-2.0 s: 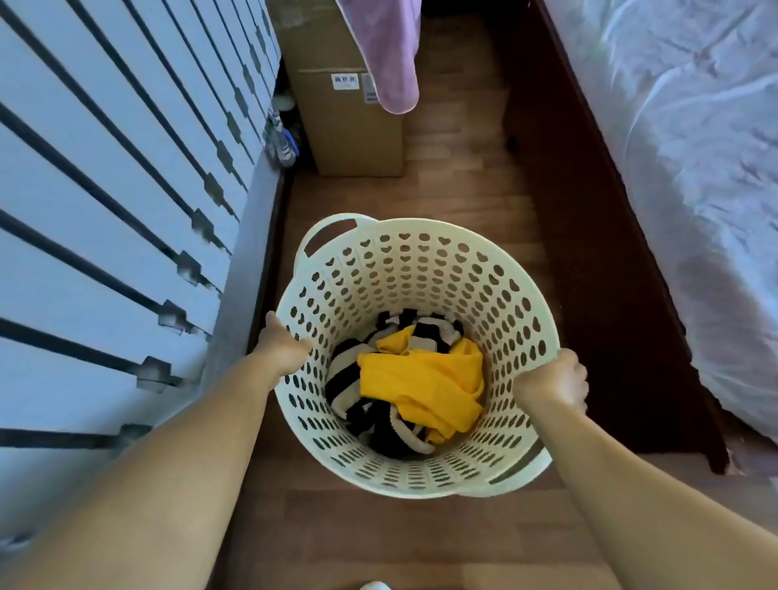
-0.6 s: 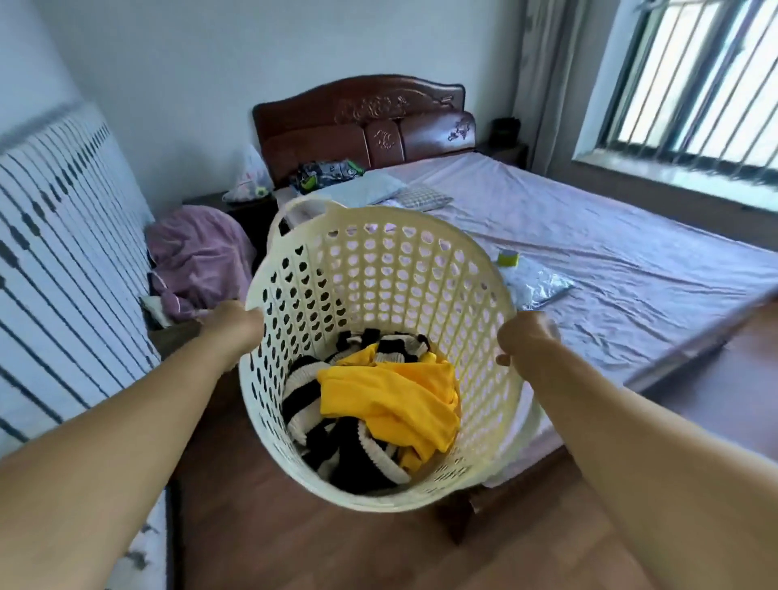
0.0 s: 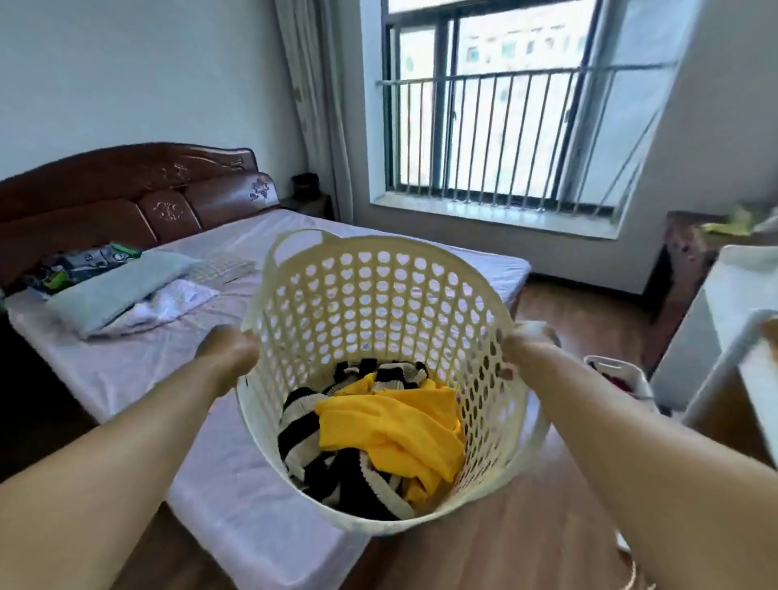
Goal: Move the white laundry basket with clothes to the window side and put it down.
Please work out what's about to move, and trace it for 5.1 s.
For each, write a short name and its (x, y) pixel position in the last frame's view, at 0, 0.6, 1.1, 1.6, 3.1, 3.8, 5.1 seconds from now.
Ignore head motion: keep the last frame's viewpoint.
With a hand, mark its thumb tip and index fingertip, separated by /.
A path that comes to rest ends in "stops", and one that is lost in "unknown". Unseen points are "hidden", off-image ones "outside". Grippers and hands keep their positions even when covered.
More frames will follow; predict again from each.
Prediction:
round white perforated laundry basket with clothes: (383, 380) (529, 280) (581, 247) (579, 212) (526, 173) (465, 172) (378, 194)
left hand: (254, 338)/(249, 356) (452, 241)/(451, 256) (519, 212)/(514, 226) (534, 186)/(529, 196) (500, 170)/(496, 174) (445, 171)/(439, 175) (361, 194)/(360, 197)
right hand: (513, 344)/(502, 343) (629, 270)/(624, 272) (659, 239)/(658, 239) (638, 207)/(637, 208) (545, 168)/(543, 167) (473, 168)/(473, 167) (389, 188)/(385, 188)

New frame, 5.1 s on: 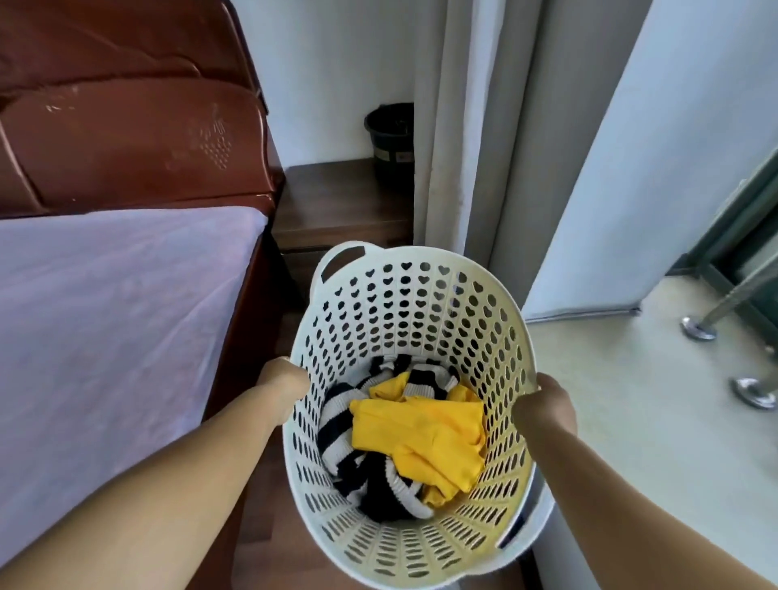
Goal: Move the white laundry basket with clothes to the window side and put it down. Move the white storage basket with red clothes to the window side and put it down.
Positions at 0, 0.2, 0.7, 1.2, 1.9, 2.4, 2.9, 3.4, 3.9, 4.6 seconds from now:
round white perforated laundry basket with clothes: (410, 414) (415, 391) (426, 389) (430, 371) (429, 377) (429, 377) hidden hidden hidden hidden
left hand: (298, 377)/(305, 374) (329, 363)/(340, 358) (361, 363)/(362, 347) (365, 359)/(359, 340) (445, 294)/(448, 279) unknown
right hand: (527, 408)/(520, 378) (504, 396)/(505, 372) (492, 392)/(493, 380) (487, 385)/(511, 371) (500, 296)/(511, 290) unknown

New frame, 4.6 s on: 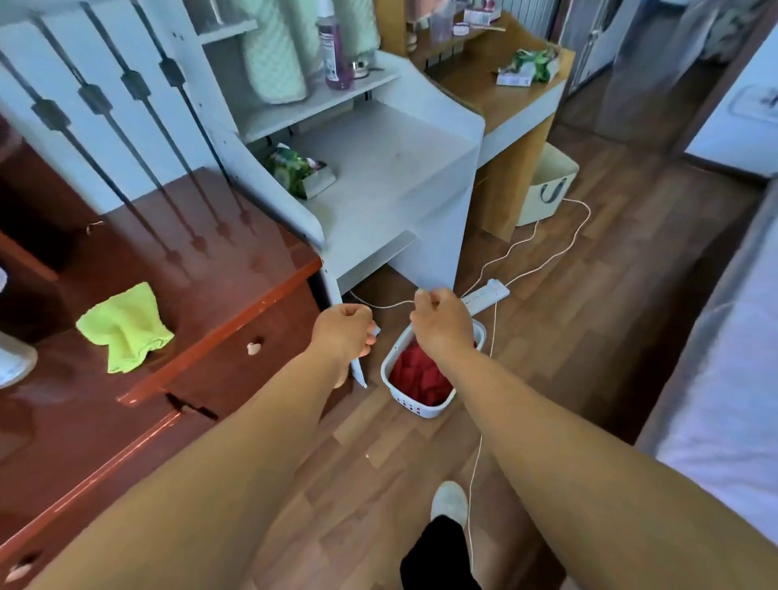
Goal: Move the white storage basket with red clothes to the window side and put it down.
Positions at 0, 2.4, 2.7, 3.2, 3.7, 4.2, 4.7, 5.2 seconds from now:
white storage basket with red clothes: (425, 370) (426, 348) (422, 333) (409, 335) (291, 470) outside hidden hidden
left hand: (363, 314)/(373, 317) (385, 362)/(364, 361) (377, 356)/(351, 344) (335, 366)/(309, 370) outside unknown
right hand: (423, 288)/(417, 301) (452, 317)/(453, 301) (455, 298)/(454, 277) (440, 274)/(440, 250) (343, 343)/(341, 314) outside unknown

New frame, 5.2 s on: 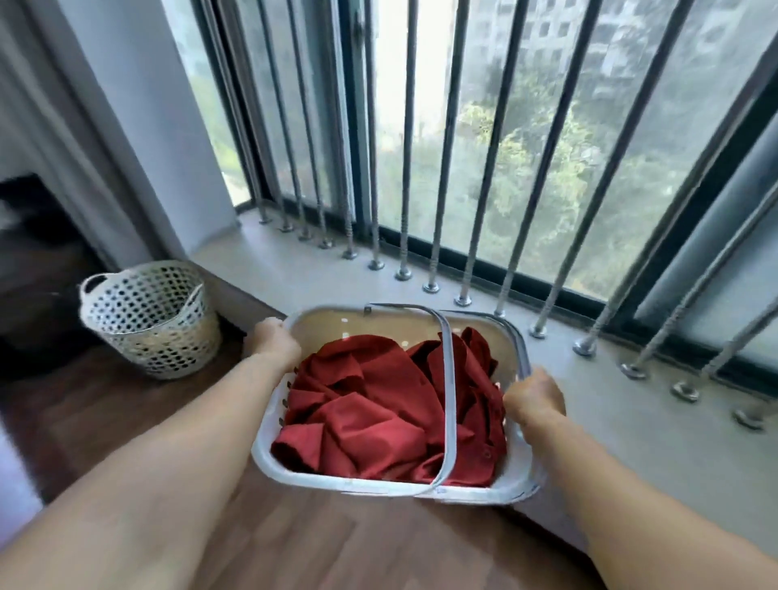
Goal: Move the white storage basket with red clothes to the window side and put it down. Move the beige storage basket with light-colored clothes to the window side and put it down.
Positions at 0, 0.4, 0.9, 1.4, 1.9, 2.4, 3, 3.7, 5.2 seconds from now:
white storage basket with red clothes: (396, 404) (256, 357) (172, 337) (158, 345) (192, 364) (206, 363) (193, 353) (193, 353) hidden
left hand: (283, 337)/(284, 335) (140, 346)/(135, 351) (55, 370)/(58, 367) (72, 375)/(77, 370) (133, 387)/(129, 387) (157, 381)/(158, 382) (141, 313)/(145, 316) (114, 156)/(120, 159) unknown
right hand: (507, 382)/(519, 383) (345, 310)/(354, 316) (240, 289)/(248, 292) (208, 303)/(212, 304) (223, 327)/(228, 319) (231, 335)/(237, 327) (176, 297)/(185, 295) (142, 141)/(143, 151) unknown

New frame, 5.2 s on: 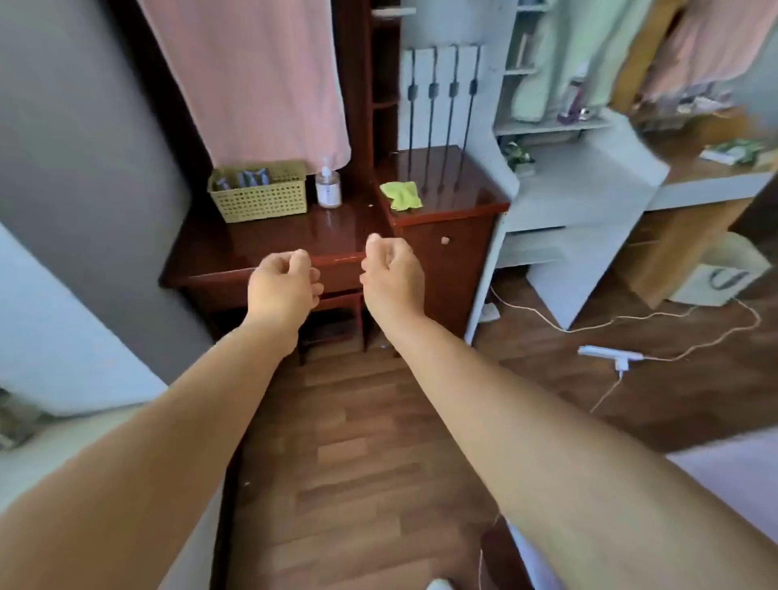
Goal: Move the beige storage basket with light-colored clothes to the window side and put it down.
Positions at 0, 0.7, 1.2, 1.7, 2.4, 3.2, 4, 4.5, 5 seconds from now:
left hand: (299, 252)/(309, 259) (531, 154)/(537, 162) (650, 137)/(654, 146) (765, 117)/(771, 122) outside outside (774, 206)/(758, 219) (722, 253)/(707, 264) (713, 268)/(701, 272)
right hand: (373, 233)/(367, 251) (587, 158)/(574, 174) (710, 149)/(689, 163) outside outside outside outside (750, 242)/(749, 231) (749, 247)/(746, 243)

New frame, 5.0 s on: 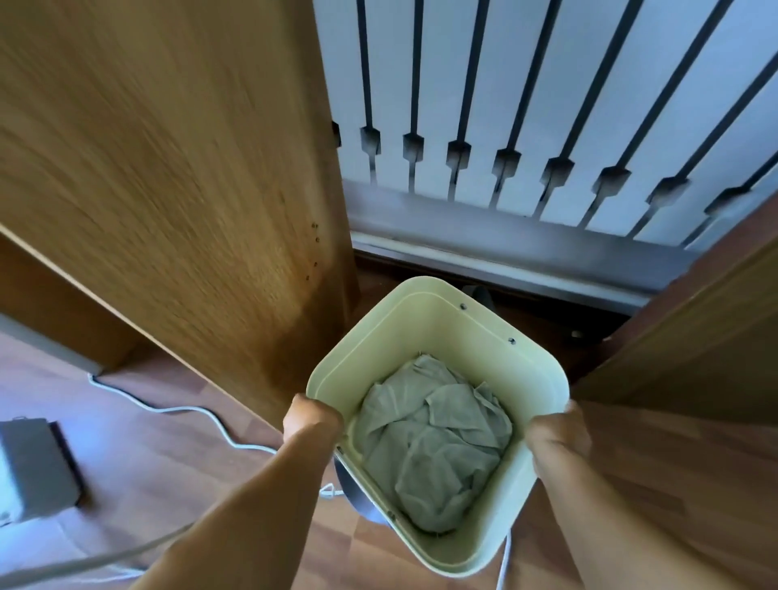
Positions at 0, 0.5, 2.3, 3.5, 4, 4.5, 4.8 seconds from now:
beige storage basket with light-colored clothes: (435, 423) (417, 412) hidden hidden hidden hidden hidden
left hand: (322, 418)/(313, 409) (194, 416)/(186, 400) unknown
right hand: (536, 425)/(567, 405) (597, 370)/(625, 344) unknown

